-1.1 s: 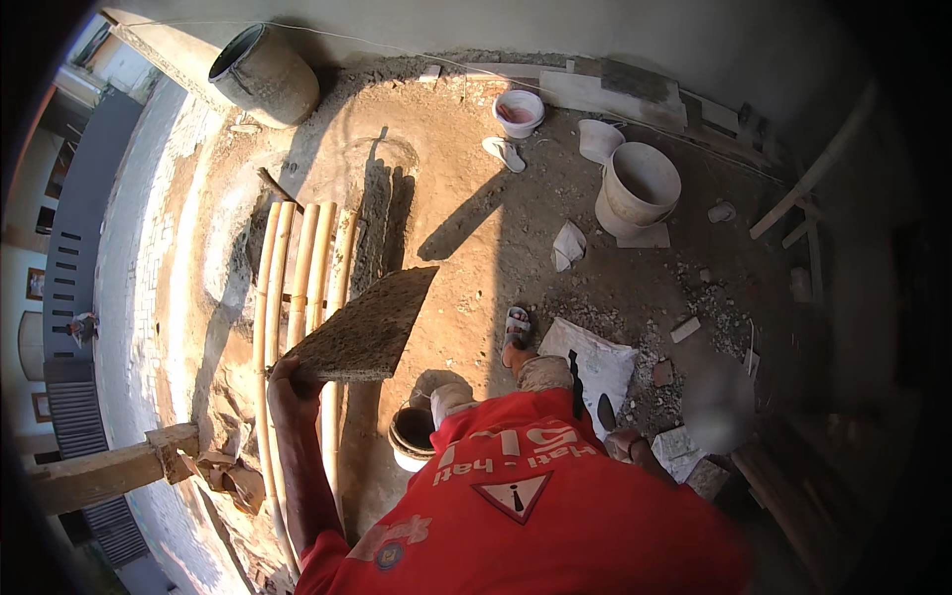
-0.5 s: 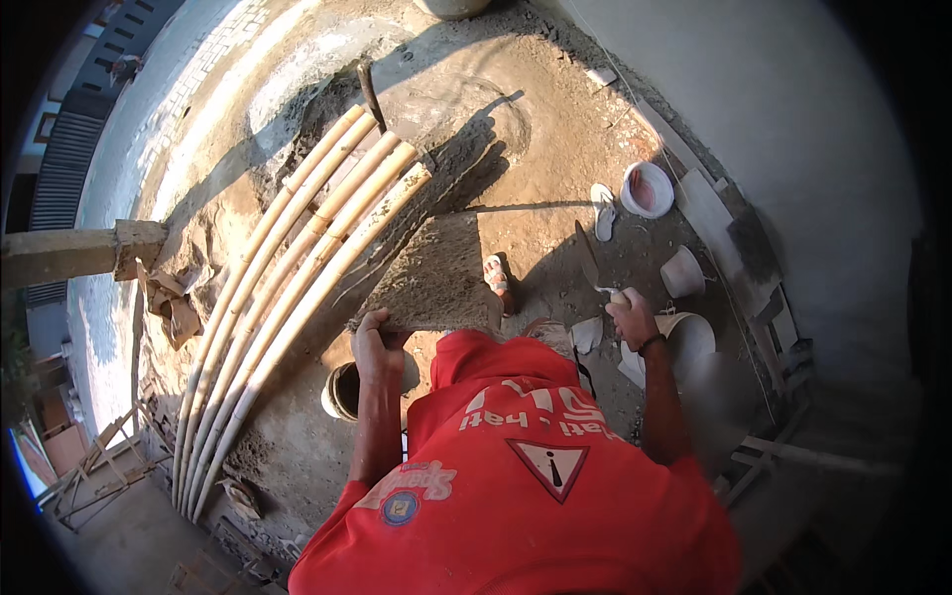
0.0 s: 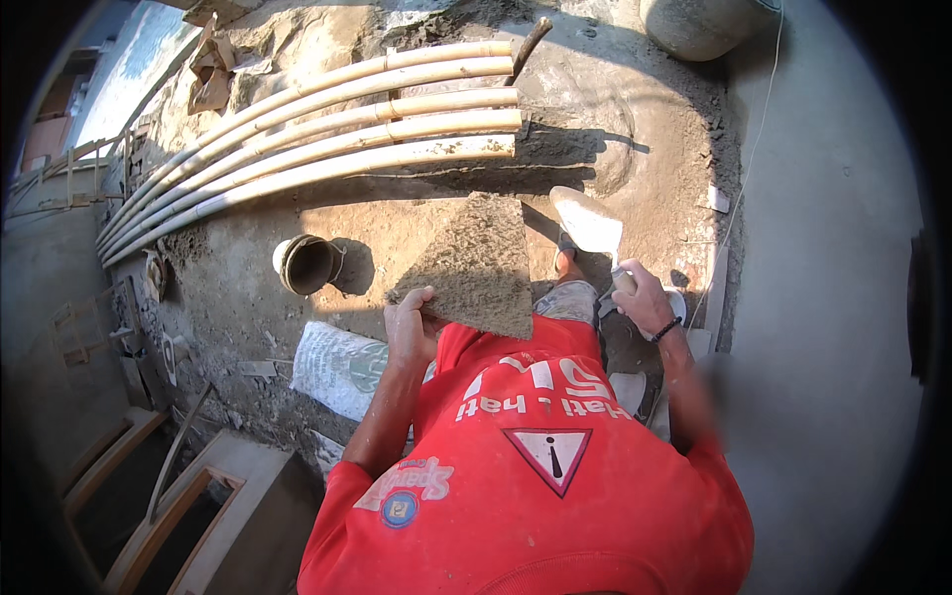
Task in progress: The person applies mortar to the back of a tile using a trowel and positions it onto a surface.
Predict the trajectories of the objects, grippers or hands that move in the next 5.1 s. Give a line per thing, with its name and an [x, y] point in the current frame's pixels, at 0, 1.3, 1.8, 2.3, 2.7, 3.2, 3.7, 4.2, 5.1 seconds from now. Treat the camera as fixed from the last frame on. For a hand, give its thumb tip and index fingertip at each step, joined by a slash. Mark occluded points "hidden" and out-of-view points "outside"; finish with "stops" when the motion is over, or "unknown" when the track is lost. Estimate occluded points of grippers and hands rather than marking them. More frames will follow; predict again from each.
mortar-coated rectangular tile: [473, 268] [530, 266] [536, 262] [536, 266] [538, 280] [528, 275] [505, 283] [481, 293] [484, 294]
metal pointed trowel: [592, 228] [581, 252] [564, 217] [558, 281] [569, 276] [542, 240] [547, 266] [517, 229] [520, 203]
left hand: [425, 290]/[431, 288] [499, 296]/[463, 292] [499, 295]/[468, 290] [499, 301]/[477, 298] [501, 309]/[476, 305] [508, 329]/[477, 321] [467, 348]/[445, 337] [442, 361]/[421, 361] [434, 355]/[413, 356]
right hand: [620, 290]/[624, 276] [641, 281]/[637, 268] [617, 250]/[615, 242] [616, 287]/[610, 276] [622, 282]/[615, 273] [577, 249]/[577, 245] [587, 266]/[584, 259] [546, 244]/[546, 241] [536, 218]/[540, 214]

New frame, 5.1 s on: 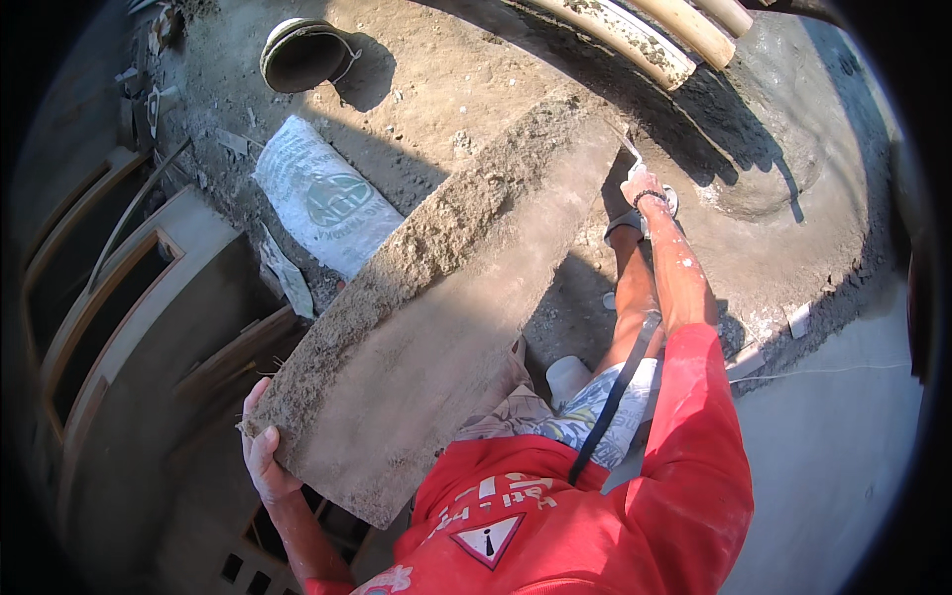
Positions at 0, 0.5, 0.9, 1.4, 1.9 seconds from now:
mortar-coated rectangular tile: [434, 309] [361, 391] [335, 427] [339, 439] [355, 427]
metal pointed trowel: [626, 143] [508, 322] [381, 441] [412, 439] [391, 461]
left hand: [272, 429]/[268, 373] [246, 405]/[264, 369] [234, 421]/[266, 378] [245, 439]/[274, 389] [253, 440]/[287, 383]
right hand: [630, 181]/[640, 179] [597, 364]/[593, 350] [441, 456]/[454, 433] [479, 449]/[492, 431] [445, 468]/[469, 448]

